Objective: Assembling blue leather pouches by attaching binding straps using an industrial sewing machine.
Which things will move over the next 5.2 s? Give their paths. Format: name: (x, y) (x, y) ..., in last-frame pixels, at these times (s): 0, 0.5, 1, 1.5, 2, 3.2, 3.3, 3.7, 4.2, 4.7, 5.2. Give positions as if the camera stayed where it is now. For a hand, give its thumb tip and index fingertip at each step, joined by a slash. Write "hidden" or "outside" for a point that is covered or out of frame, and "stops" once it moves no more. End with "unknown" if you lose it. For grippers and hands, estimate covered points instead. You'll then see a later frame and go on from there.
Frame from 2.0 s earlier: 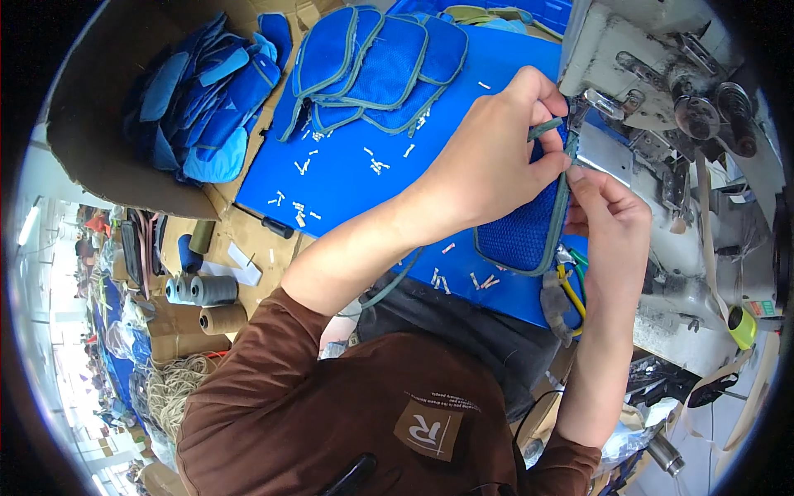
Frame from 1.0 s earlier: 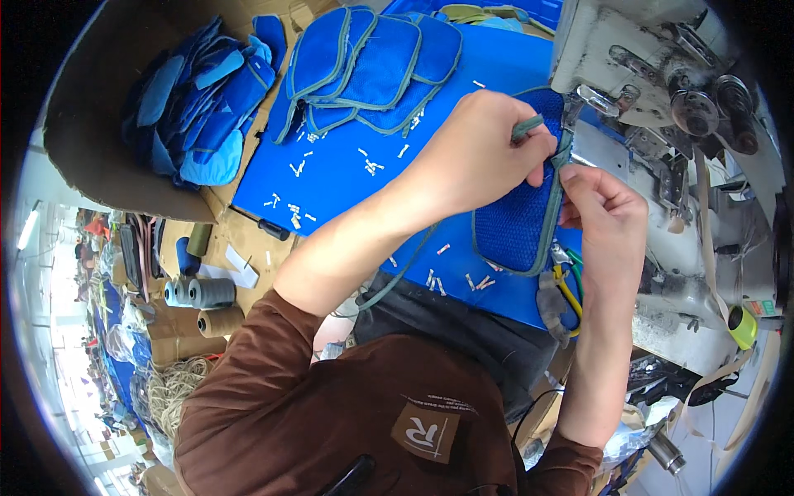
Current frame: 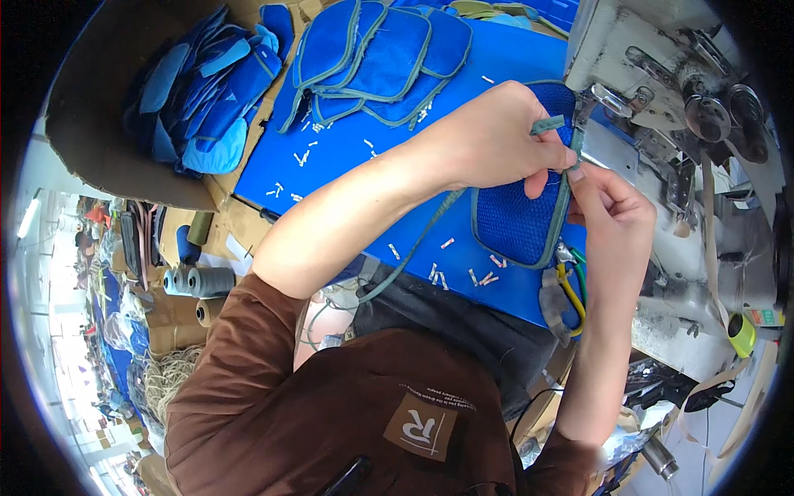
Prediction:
blue mesh pouch with grey trim: (524, 202) (523, 202) (521, 203) (520, 204) (521, 196) (520, 178) (523, 178) (528, 149) (532, 129) (538, 111) (539, 102)
grey-green binding strap: (428, 229) (445, 242) (426, 235) (431, 241) (425, 230) (390, 248) (392, 247) (392, 250) (393, 252) (384, 264) hidden
left hand: (564, 161)/(536, 183) (577, 161)/(563, 175) (570, 167)/(549, 175) (571, 166)/(553, 175) (570, 171)/(544, 175) (535, 179)/(572, 157) (537, 176)/(574, 153) (532, 181)/(575, 158) (536, 181)/(569, 163) (551, 200)/(559, 148) (572, 203)/(567, 131)
right hand: (572, 172)/(562, 170) (575, 172)/(569, 166) (580, 169)/(565, 166) (575, 173)/(565, 170) (575, 177)/(566, 174) (556, 194)/(549, 195) (557, 190)/(549, 192) (564, 180)/(551, 184) (572, 171)/(555, 194) (569, 239)/(581, 219) (565, 298)/(584, 274)

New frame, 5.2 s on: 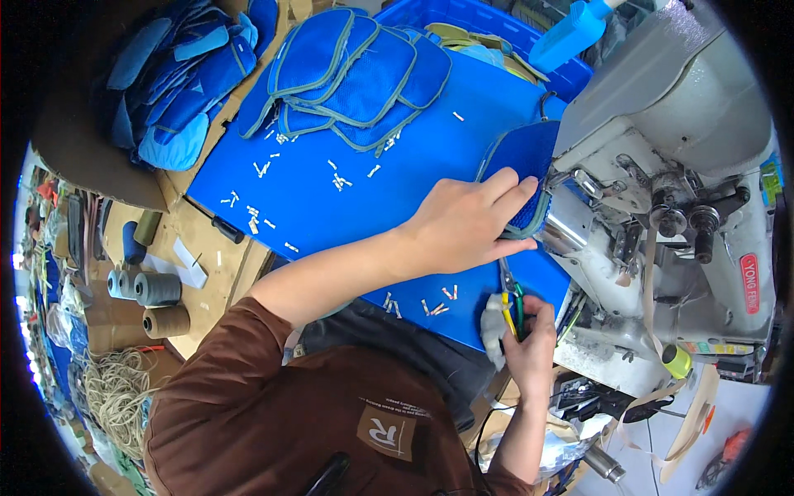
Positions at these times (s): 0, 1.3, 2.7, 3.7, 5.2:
blue mesh pouch with grey trim: (521, 167) (315, 47) (339, 53) (308, 50) (308, 50)
blue mesh pouch panel with logo: hidden (201, 90) (201, 90) (201, 90) (380, 259)
grey-green binding strap: hidden (267, 220) (504, 256) (406, 258) (427, 281)
yellow and green handled scissors: (511, 300) (515, 267) (515, 282) stops
left hand: (527, 249)/(533, 187) (347, 81)/(334, 42) (360, 43)/(346, 17) (379, 200)/(379, 154) (408, 269)/(423, 251)
right hand: (508, 326)/(527, 305) (522, 297)/(538, 279) (491, 275)/(490, 278) (405, 280)/(414, 274) (449, 306)/(462, 304)

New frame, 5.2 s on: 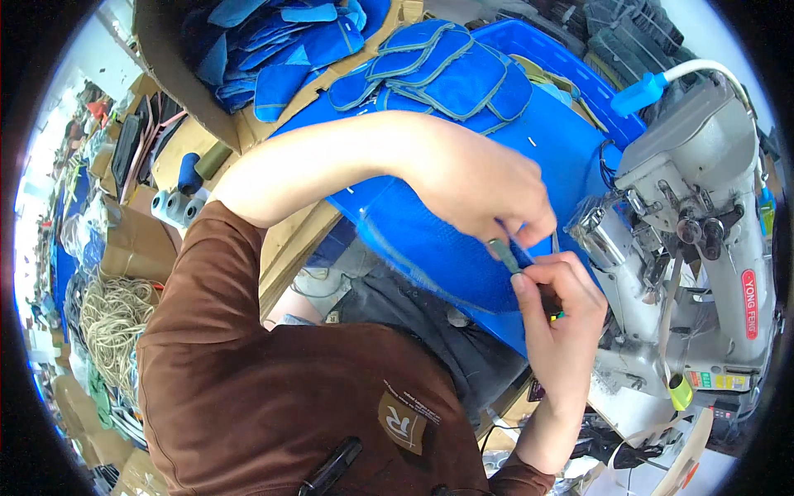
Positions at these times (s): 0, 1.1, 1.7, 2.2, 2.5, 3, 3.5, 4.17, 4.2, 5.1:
blue mesh pouch panel with logo: (447, 246) (481, 261) (501, 239) (513, 227) (519, 223) (526, 208) (564, 201) (565, 200) (564, 197) (554, 194)
grey-green binding strap: (506, 257) (544, 274) (563, 269) (577, 277) (578, 279) (565, 283) (579, 257) (536, 266) (533, 262) (537, 279)
left hand: (494, 243)/(509, 231) (527, 260)/(533, 242) (561, 236)/(564, 226) (586, 210)/(582, 202) (595, 203)/(590, 202) (600, 198)/(613, 198) (572, 231)/(597, 219) (572, 249)/(591, 235) (572, 252)/(590, 237) (560, 257)/(581, 249)
right hand: (519, 282)/(530, 282) (540, 291)/(553, 289) (554, 280)/(559, 283) (582, 242)/(574, 247) (593, 236)/(581, 239) (594, 231)/(581, 235) (553, 281)/(560, 271) (531, 316)/(540, 296) (561, 293)/(568, 283) (564, 245)/(567, 242)

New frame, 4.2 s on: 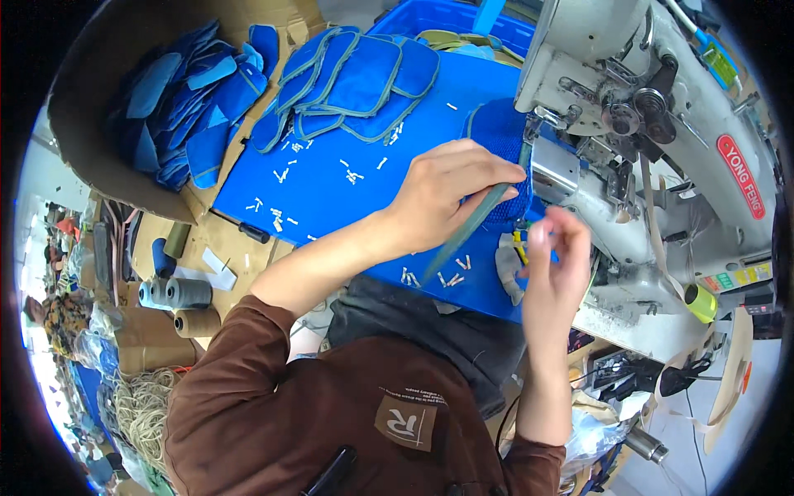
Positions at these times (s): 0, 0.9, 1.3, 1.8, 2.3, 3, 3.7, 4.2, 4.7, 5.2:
grey-green binding strap: (469, 227) (485, 242) (477, 213) (469, 216) (459, 214) (462, 212) (466, 213) (474, 218) (478, 215) (475, 202)
left hand: (509, 200)/(520, 177) (499, 210)/(518, 193) (504, 180)/(518, 163) (493, 172)/(518, 165) (491, 167)/(514, 163) (491, 170)/(515, 163) (492, 173)/(517, 166) (497, 176)/(518, 170) (500, 184)/(518, 167) (505, 168)/(516, 153)
right hand: (514, 247)/(520, 233) (506, 195)/(508, 191) (503, 179)/(501, 184) (489, 181)/(490, 188) (485, 182)/(487, 190) (496, 180)/(488, 192) (502, 185)/(499, 195) (518, 179)/(510, 189) (515, 181)/(508, 183) (491, 174)/(489, 181)

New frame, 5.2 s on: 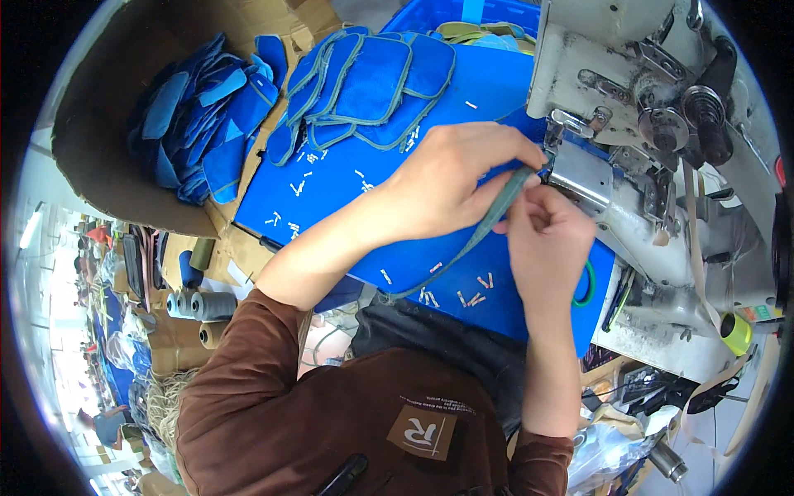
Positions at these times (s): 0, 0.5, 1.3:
blue mesh pouch panel with logo: (515, 136) (512, 134) (484, 236)
grey-green binding strap: (490, 221) (484, 242) (496, 244)
left hand: (522, 181)/(534, 162) (509, 192)/(535, 187) (512, 202)/(539, 187)
right hand: (509, 186)/(507, 193) (514, 196)/(514, 204) (529, 191)/(520, 189)

